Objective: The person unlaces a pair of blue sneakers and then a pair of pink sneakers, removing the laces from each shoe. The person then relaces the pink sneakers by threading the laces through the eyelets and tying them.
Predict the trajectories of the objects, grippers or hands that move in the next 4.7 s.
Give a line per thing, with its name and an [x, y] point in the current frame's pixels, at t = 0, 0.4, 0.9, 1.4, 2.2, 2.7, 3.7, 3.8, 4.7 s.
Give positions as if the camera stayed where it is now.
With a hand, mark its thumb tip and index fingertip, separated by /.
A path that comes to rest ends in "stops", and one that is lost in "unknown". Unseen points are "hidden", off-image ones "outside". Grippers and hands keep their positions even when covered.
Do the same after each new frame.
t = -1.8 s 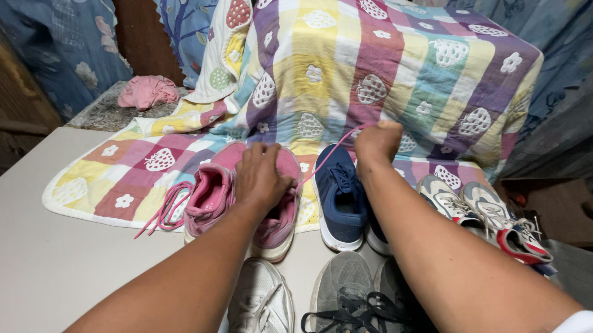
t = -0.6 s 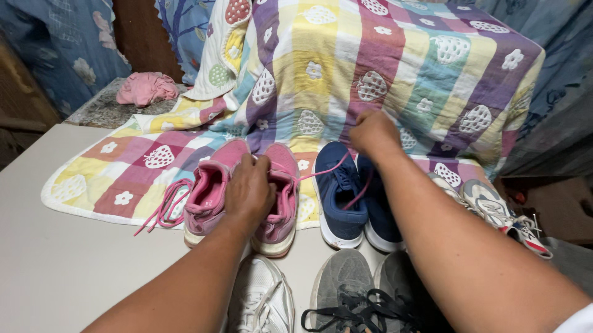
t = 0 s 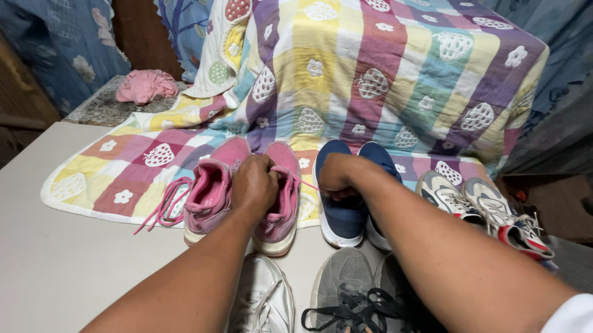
pink shoelace: [308, 185] [308, 184] [311, 157] [296, 156] [282, 148] [277, 168] [287, 171] [286, 172] [287, 147]
left hand: [275, 170]/[270, 168] [269, 175]/[269, 164] [267, 165]/[253, 175] [286, 152]/[286, 148] [266, 132]/[262, 121] [199, 129]/[196, 127] [270, 170]/[259, 167] [263, 168]/[252, 167] [287, 102]/[295, 104]
right hand: [329, 195]/[336, 200] [318, 158]/[321, 165] [302, 161]/[302, 166] [291, 148]/[287, 151] [292, 148]/[291, 151] [322, 186]/[325, 186] [301, 171]/[301, 174] [306, 177]/[304, 180] [303, 153]/[299, 158]

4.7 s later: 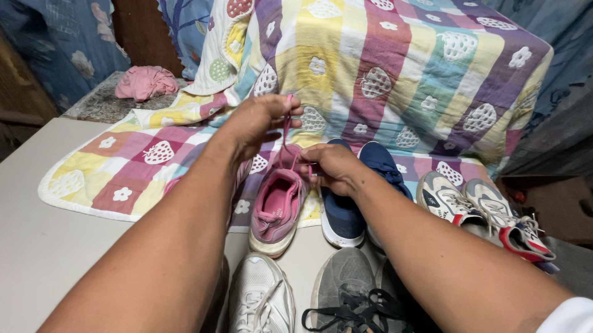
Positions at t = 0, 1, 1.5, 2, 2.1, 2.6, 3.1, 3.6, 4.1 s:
pink shoelace: [286, 146] [294, 160] [291, 160] [293, 163] [293, 165] [290, 164] [292, 168] [289, 168] [293, 166]
left hand: [287, 101]/[295, 103] [284, 152]/[287, 124] [281, 148]/[284, 126] [281, 163]/[288, 135] [282, 161]/[289, 134] [284, 163]/[269, 154] [284, 164]/[273, 166] [260, 174]/[257, 174] [270, 167]/[268, 168]
right hand: [302, 153]/[298, 158] [298, 162]/[293, 157] [296, 161]/[293, 157] [298, 158]/[301, 151] [296, 158]/[299, 157] [297, 164]/[293, 166] [296, 165]/[293, 166] [308, 175]/[304, 177] [316, 185]/[305, 179]

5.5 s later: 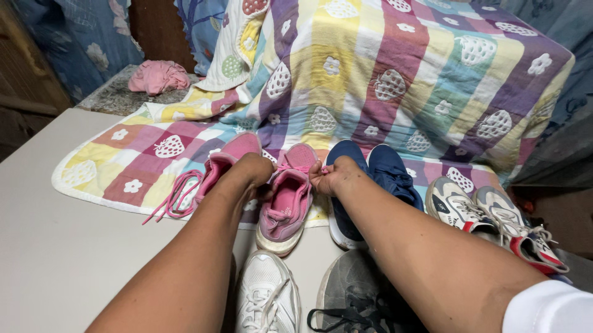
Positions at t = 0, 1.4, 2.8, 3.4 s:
pink shoelace: [180, 195] [180, 195] [192, 176] [203, 176]
left hand: [274, 170]/[278, 177] [294, 173]/[290, 162] [187, 182]/[186, 183] [238, 119]/[245, 118]
right hand: [326, 171]/[327, 168] [324, 154]/[342, 134] [301, 178]/[303, 169] [299, 157]/[298, 143]

